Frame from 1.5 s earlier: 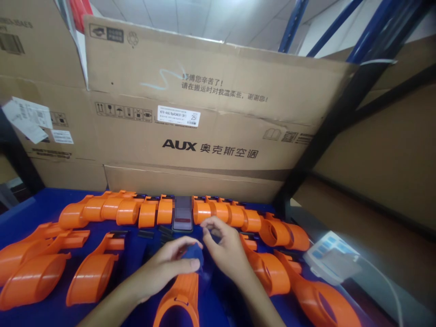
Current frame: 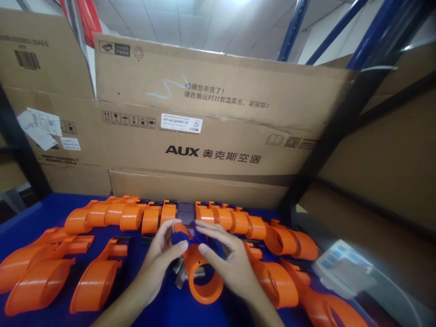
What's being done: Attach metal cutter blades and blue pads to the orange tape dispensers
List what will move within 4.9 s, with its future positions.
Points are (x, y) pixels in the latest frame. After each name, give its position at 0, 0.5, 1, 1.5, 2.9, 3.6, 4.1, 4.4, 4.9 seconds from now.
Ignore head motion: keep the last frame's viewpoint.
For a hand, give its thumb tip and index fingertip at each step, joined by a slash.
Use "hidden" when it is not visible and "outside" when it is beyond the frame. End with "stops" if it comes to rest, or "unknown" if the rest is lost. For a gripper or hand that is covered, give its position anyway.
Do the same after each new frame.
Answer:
orange tape dispenser: (199, 268) (198, 267) (191, 259) (175, 244) (188, 245) (157, 225) (54, 203) (63, 211) (57, 214)
blue plastic side cover: (202, 238) (200, 239) (202, 245) (200, 252) (211, 255) (185, 209) hidden hidden hidden
left hand: (188, 239)/(182, 220) (187, 241)/(181, 220) (184, 247)/(178, 218) (185, 248)/(180, 218) (198, 279)/(185, 219) (159, 228)/(157, 203) (64, 192)/(56, 188) (76, 200)/(75, 199) (110, 223)/(130, 200)
right hand: (200, 245)/(197, 226) (199, 245)/(195, 226) (197, 255)/(197, 223) (189, 267)/(195, 226) (202, 268)/(208, 225) (237, 232)/(210, 224) (228, 234)/(206, 234) stops

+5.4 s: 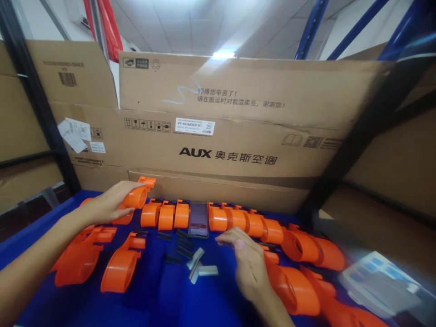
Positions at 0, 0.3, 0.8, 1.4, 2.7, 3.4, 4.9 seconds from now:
orange tape dispenser: (136, 195) (186, 231) (214, 254) (190, 269) (184, 267) (190, 273) (191, 274)
metal cutter blade: (208, 271) (208, 271) (208, 271) (208, 271) hidden (205, 253) (222, 225)
left hand: (135, 207)/(145, 184) (176, 249)/(197, 225) (216, 268)/(212, 218) (201, 227)/(204, 235) (188, 220)/(186, 221) (194, 226)/(193, 227) (195, 228)/(194, 229)
right hand: (237, 239)/(217, 242) (231, 232)/(222, 215) (228, 220)/(229, 212) (212, 233)/(211, 220) (209, 258)/(208, 262) (212, 254)/(211, 258) (222, 227)/(217, 225)

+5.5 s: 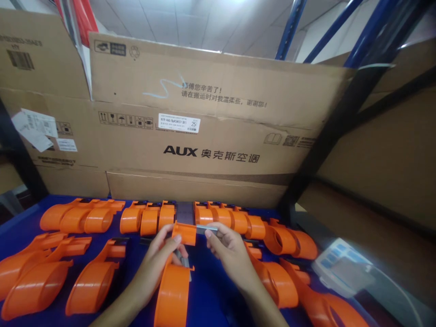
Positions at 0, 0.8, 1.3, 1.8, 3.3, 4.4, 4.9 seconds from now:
orange tape dispenser: (174, 285) (179, 284) (177, 284) (174, 287) (158, 269) (184, 291) (181, 291)
metal cutter blade: (207, 229) (201, 224) (199, 225) (189, 228) (170, 216) (188, 228) (187, 229)
left hand: (180, 234)/(180, 232) (179, 233)/(179, 231) (180, 232)/(181, 230) (181, 235)/(181, 234) (166, 221)/(167, 234) (187, 245)/(186, 232) (185, 244)/(187, 236)
right hand: (205, 229)/(203, 232) (211, 225)/(211, 222) (212, 227)/(209, 227) (202, 234)/(197, 234) (183, 262)/(179, 261) (200, 238)/(197, 229) (205, 234)/(203, 227)

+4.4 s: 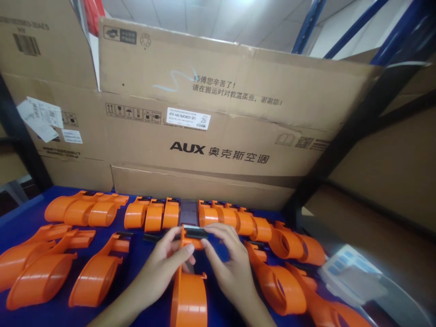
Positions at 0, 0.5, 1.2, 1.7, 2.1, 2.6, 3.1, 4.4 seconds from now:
orange tape dispenser: (189, 291) (186, 291) (180, 289) (180, 290) (181, 291) (179, 295) (180, 293) (181, 298)
black plastic pad: (196, 233) (193, 234) (191, 233) (191, 234) (192, 234) (192, 235) (190, 234) (187, 239)
right hand: (206, 238)/(204, 229) (212, 234)/(209, 227) (217, 238)/(220, 244) (218, 244)/(225, 245) (211, 247)/(211, 248) (218, 276)/(210, 257) (219, 261)/(201, 251) (208, 237)/(201, 224)

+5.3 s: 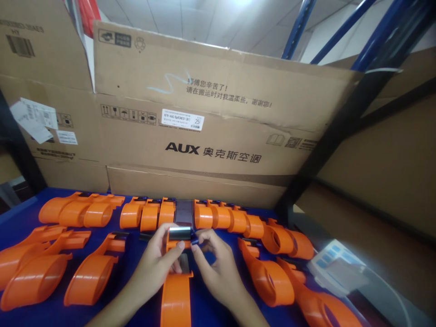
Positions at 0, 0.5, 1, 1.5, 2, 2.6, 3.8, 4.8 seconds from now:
orange tape dispenser: (176, 292) (176, 292) (177, 292) (181, 300) (178, 299) (161, 256) (174, 288) (195, 270)
black plastic pad: (179, 235) (180, 236) (181, 236) (190, 245) (186, 243) hidden hidden hidden
small blue pad: (195, 240) (193, 244) (192, 244) (191, 246) (191, 247) hidden (179, 233) (179, 234)
left hand: (185, 239)/(182, 231) (185, 239)/(183, 232) (187, 240)/(184, 231) (195, 254)/(191, 229) (196, 250)/(201, 235) (155, 210)/(167, 220) (178, 231)/(185, 227) (182, 235)/(182, 222)
right hand: (195, 242)/(198, 245) (193, 248)/(195, 255) (194, 248)/(198, 256) (205, 238)/(196, 229) (194, 241)/(198, 241) (180, 274)/(175, 284) (200, 233)/(206, 235) (207, 235)/(205, 221)

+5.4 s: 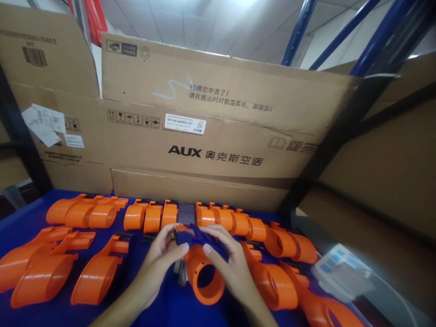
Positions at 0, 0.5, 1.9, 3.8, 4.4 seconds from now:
orange tape dispenser: (201, 270) (202, 272) (184, 238) (113, 204) (121, 211)
blue plastic side cover: (204, 238) (204, 240) (197, 254) hidden hidden
left hand: (189, 241)/(187, 224) (188, 239)/(187, 225) (185, 248)/(178, 230) (118, 208)/(114, 192) (123, 215)/(123, 197)
right hand: (205, 243)/(200, 227) (203, 243)/(199, 228) (193, 263)/(194, 234) (236, 232)/(209, 224) (236, 234)/(203, 236)

